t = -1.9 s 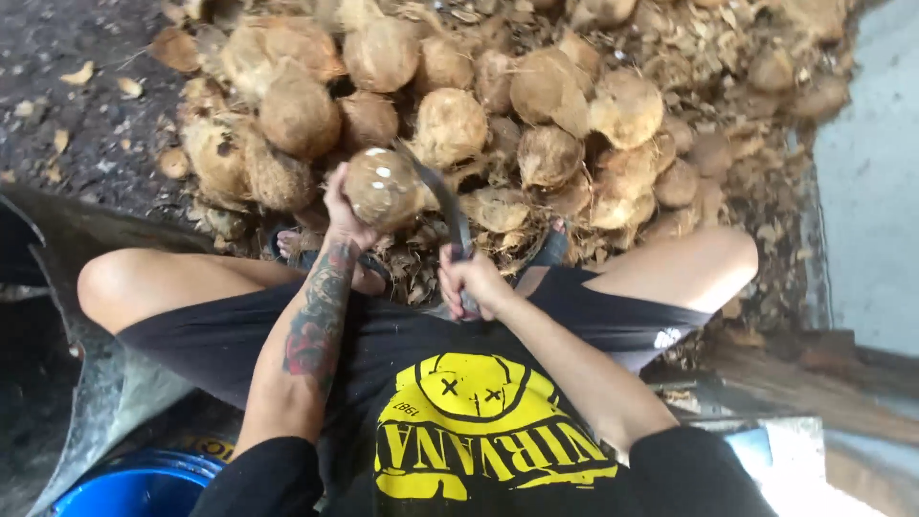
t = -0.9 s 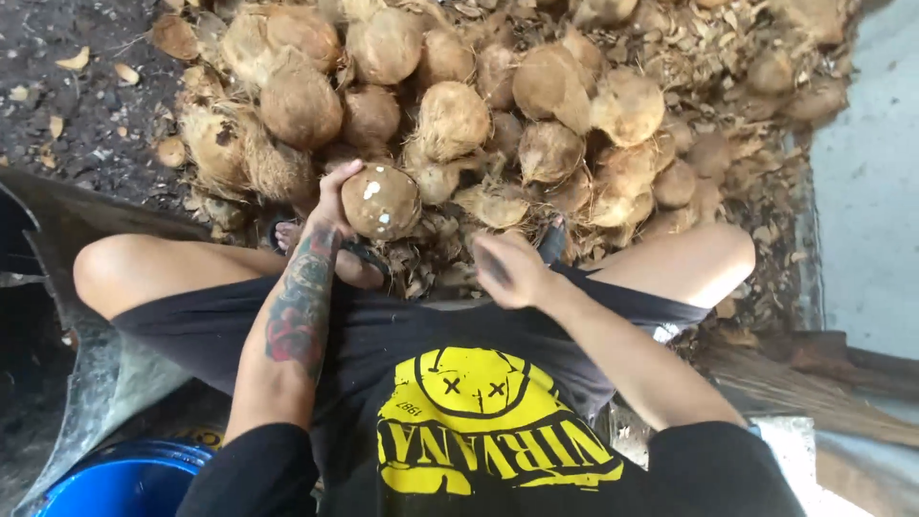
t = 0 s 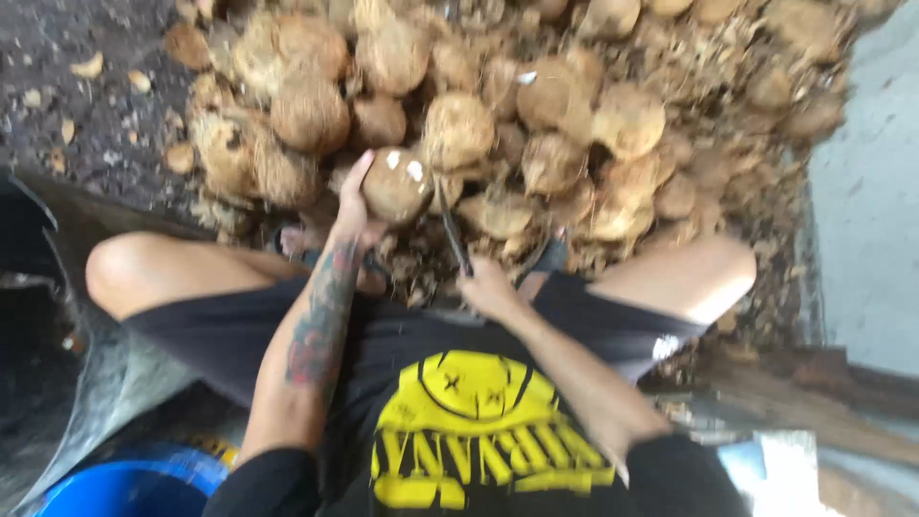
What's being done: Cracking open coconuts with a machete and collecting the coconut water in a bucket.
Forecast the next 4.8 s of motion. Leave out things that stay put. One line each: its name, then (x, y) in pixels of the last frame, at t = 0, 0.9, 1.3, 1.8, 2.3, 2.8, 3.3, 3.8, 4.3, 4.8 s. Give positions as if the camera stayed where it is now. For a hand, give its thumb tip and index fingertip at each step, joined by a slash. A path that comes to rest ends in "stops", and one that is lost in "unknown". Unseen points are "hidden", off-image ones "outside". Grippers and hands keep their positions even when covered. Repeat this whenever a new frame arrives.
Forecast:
curved machete: (451, 230) (536, 330) (515, 182) (487, 233) (445, 241) (500, 334) (504, 199) (440, 233) (485, 282) (492, 186)
left hand: (372, 147)/(395, 155) (376, 165)/(400, 171) (369, 166)/(398, 169) (354, 165)/(386, 166) (367, 170)/(397, 169) (351, 164)/(384, 158) (365, 172)/(395, 174) (362, 164)/(395, 165) (371, 164)/(397, 166) (352, 156)/(380, 162)
right hand: (459, 281)/(459, 285) (471, 277)/(475, 279) (474, 256)/(477, 271) (467, 247)/(472, 296) (453, 286)/(458, 298) (467, 306)/(472, 309) (476, 273)/(483, 302) (454, 292)/(453, 287) (464, 296)/(460, 292) (469, 282)/(478, 291)

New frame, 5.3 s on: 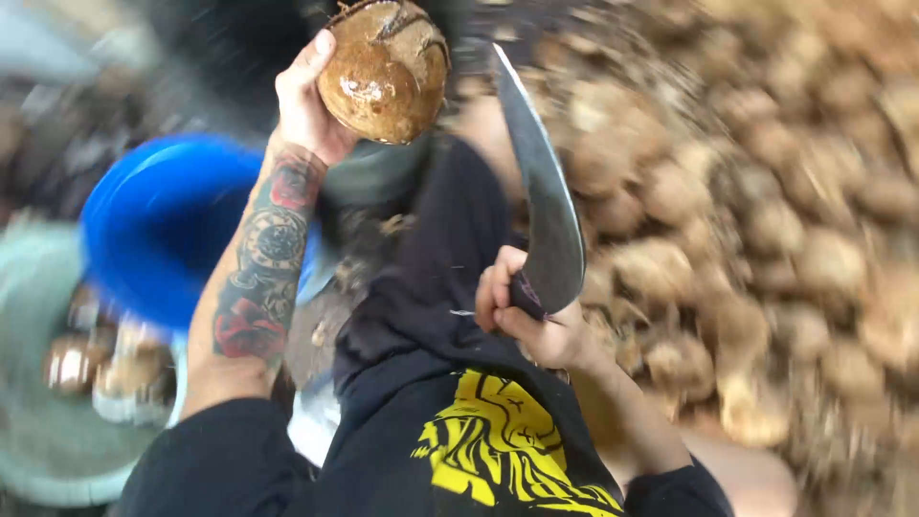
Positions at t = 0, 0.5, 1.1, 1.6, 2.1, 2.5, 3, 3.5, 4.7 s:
dehusked brown coconut: (382, 72) (76, 215) (82, 222) (81, 226) (86, 227) (86, 229) (92, 231) (34, 212) (579, 248)
curved machete: (543, 194) (213, 242) (240, 244) (245, 250) (253, 250) (254, 251) (253, 251) (282, 182) (601, 321)
left hand: (329, 47)/(372, 28) (52, 211)/(62, 160) (106, 229)/(75, 171) (116, 240)/(70, 172) (123, 246)/(69, 172) (128, 250)/(77, 169) (130, 250)/(76, 172) outside/(29, 161) (597, 215)/(602, 232)
right hand: (494, 318)/(507, 311) (277, 294)/(273, 296) (291, 280)/(293, 284) (290, 277)/(296, 282) (288, 276)/(295, 283) (290, 276)/(295, 284) (288, 278)/(293, 286) (328, 279)/(327, 273) (577, 353)/(580, 352)

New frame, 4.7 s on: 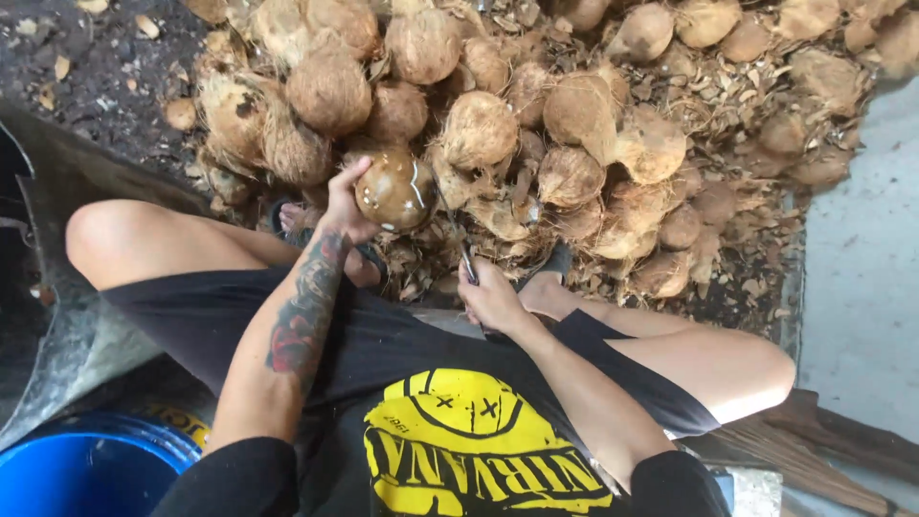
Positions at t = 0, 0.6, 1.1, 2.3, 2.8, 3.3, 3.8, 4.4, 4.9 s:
dehusked brown coconut: (393, 190) (395, 175) (386, 180) (384, 184) (389, 186) (388, 173) (387, 169) (388, 177) (386, 186)
curved machete: (459, 241) (472, 218) (480, 280) (470, 239) (463, 250) (465, 270) (439, 243) (462, 235) (448, 234)
left hand: (373, 150)/(399, 153) (358, 148)/(394, 144) (354, 149)/(392, 157) (342, 151)/(379, 148) (355, 149)/(390, 151) (353, 152)/(382, 151) (356, 154)/(376, 149) (351, 134)/(393, 147) (361, 139)/(392, 150)
right hand: (465, 285)/(466, 285) (453, 277)/(457, 266) (460, 287)/(464, 290) (461, 278)/(465, 288) (457, 282)/(460, 294) (452, 284)/(451, 292) (438, 281)/(442, 285) (462, 276)/(462, 282) (454, 280)/(460, 277)

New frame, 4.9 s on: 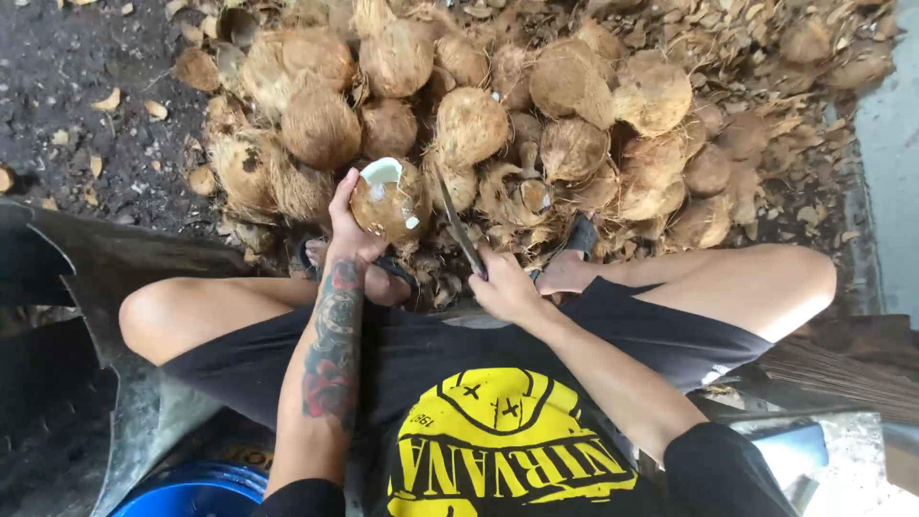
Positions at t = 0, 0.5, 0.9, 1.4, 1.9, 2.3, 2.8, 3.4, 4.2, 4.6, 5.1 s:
dehusked brown coconut: (389, 198) (387, 182) (387, 195) (382, 182) (386, 188) (389, 185) (390, 183) (393, 174) (219, 290) (149, 337) (227, 338)
curved machete: (459, 230) (468, 203) (465, 222) (467, 207) (455, 203) (464, 217) (487, 173) (502, 79) hidden hidden hidden
left hand: (354, 159)/(388, 162) (349, 156)/(385, 161) (345, 165)/(380, 165) (328, 175)/(380, 164) (335, 172)/(380, 171) (341, 167)/(386, 158) (339, 154)/(390, 148) (377, 162)/(379, 145) unknown
right hand: (476, 273)/(481, 269) (480, 261)/(484, 260) (482, 266)/(485, 261) (481, 263)/(486, 261) (465, 265)/(469, 244) (477, 266)/(481, 260) (478, 226)/(487, 222) (516, 129)/(518, 107) unknown

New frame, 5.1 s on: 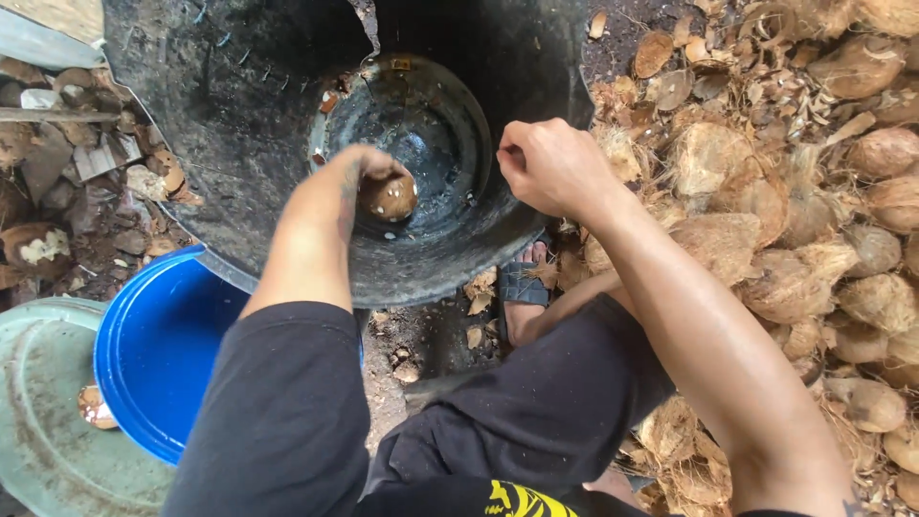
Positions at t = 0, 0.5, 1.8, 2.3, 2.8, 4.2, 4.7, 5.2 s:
dehusked brown coconut: (389, 194) (415, 253) stops
curved machete: hidden hidden (784, 430) (830, 440) hidden hidden hidden hidden
large cracked black bin: (352, 129) (352, 129) (352, 129) (352, 129) (352, 129) (396, 145) (354, 140) (379, 137)
left hand: (404, 154)/(398, 145) (345, 346)/(336, 306) (733, 328)/(757, 232) (723, 306)/(764, 246) (183, 45)/(186, 29) (181, 211)/(193, 225) (108, 89)/(56, 49) (103, 64)/(114, 58)
right hand: (505, 158)/(510, 161) (489, 279)/(497, 277) (728, 463)/(742, 458) (769, 443)/(804, 438) (510, 288)/(562, 271) (584, 72)/outside (540, 127)/(597, 37) (580, 178)/(632, 55)

